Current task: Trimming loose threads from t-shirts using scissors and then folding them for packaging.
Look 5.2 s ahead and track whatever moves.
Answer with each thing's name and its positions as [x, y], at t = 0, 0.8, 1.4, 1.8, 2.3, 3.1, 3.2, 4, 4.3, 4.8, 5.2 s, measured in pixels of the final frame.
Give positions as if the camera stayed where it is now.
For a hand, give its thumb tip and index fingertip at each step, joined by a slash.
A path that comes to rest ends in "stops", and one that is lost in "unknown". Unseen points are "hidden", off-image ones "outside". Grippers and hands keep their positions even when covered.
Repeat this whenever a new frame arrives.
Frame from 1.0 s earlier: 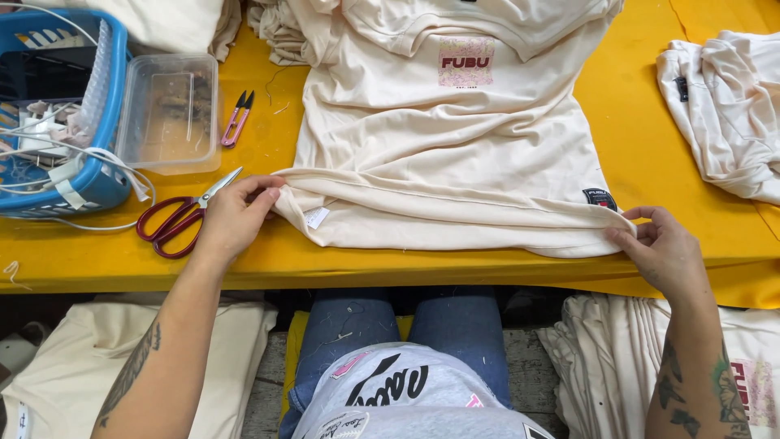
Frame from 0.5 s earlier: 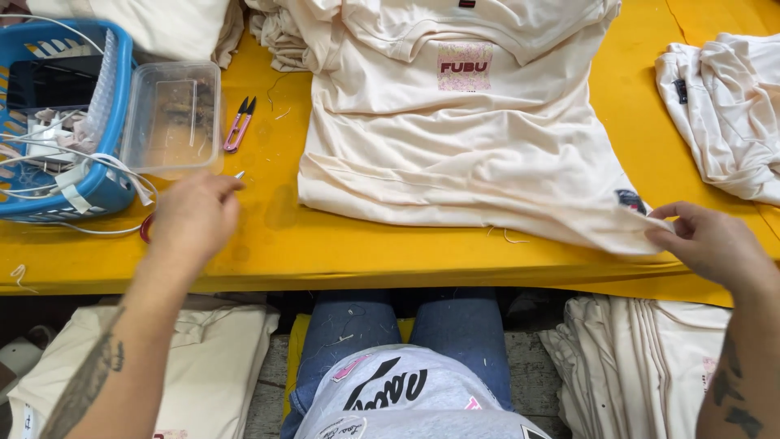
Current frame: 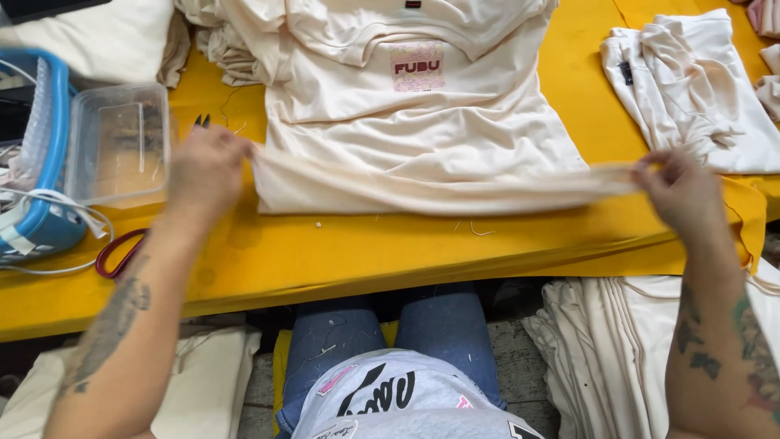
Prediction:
cream FUBU t-shirt: [414, 116] [403, 119] [407, 133] [412, 133] [409, 131] [411, 137] [416, 139] [417, 133] [408, 102] stops
left hand: [235, 150]/[246, 147] [248, 214]/[260, 214] [266, 228]/[261, 213] [238, 196]/[248, 212] [233, 213]/[246, 212] [258, 230]/[255, 220] [259, 229]/[256, 220] [245, 232]/[245, 226] [195, 187]/[186, 176] [218, 183]/[211, 171] [239, 196]/[238, 181]
right hand: [639, 169]/[643, 166] [581, 194]/[587, 192] [568, 206]/[571, 203] [580, 187]/[584, 189] [655, 181]/[641, 180] [589, 211]/[605, 192] [585, 215]/[602, 195] [615, 191]/[624, 188] [616, 158]/[615, 148] [564, 155]/[578, 128] [540, 167]/[563, 134]

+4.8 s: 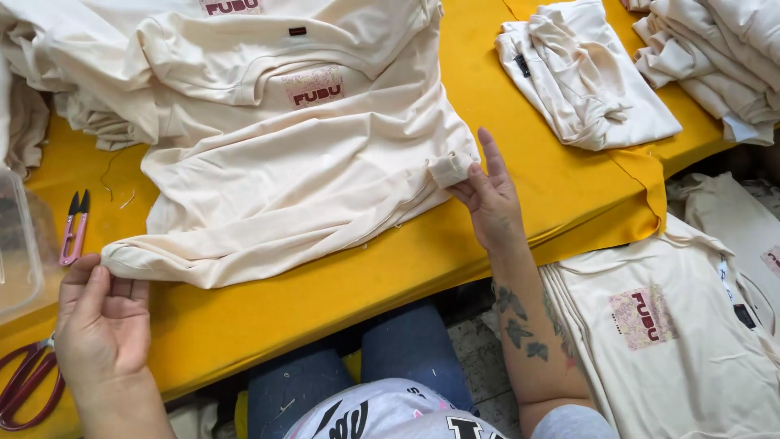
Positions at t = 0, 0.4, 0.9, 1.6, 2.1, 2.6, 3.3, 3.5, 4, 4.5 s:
red-handled scissors: [30, 372] [30, 372] [59, 346] [354, 212] [364, 200] [367, 202] stops
left hand: [104, 272]/[91, 263] [136, 280]/[131, 264] [42, 369]/[28, 347] [329, 224]/[339, 196] [345, 207]/[352, 179] [345, 210]/[355, 186] [347, 221]/[354, 192] [349, 219]/[357, 187] [350, 222]/[357, 191] [350, 220]/[363, 183]
right hand: [474, 165]/[483, 133] [455, 179]/[471, 140] [434, 185]/[449, 146] [436, 191]/[453, 157] [432, 194]/[452, 158] [427, 198]/[449, 159] [424, 197]/[446, 159] [424, 197]/[444, 158] [425, 197]/[442, 160] [433, 195]/[445, 159]

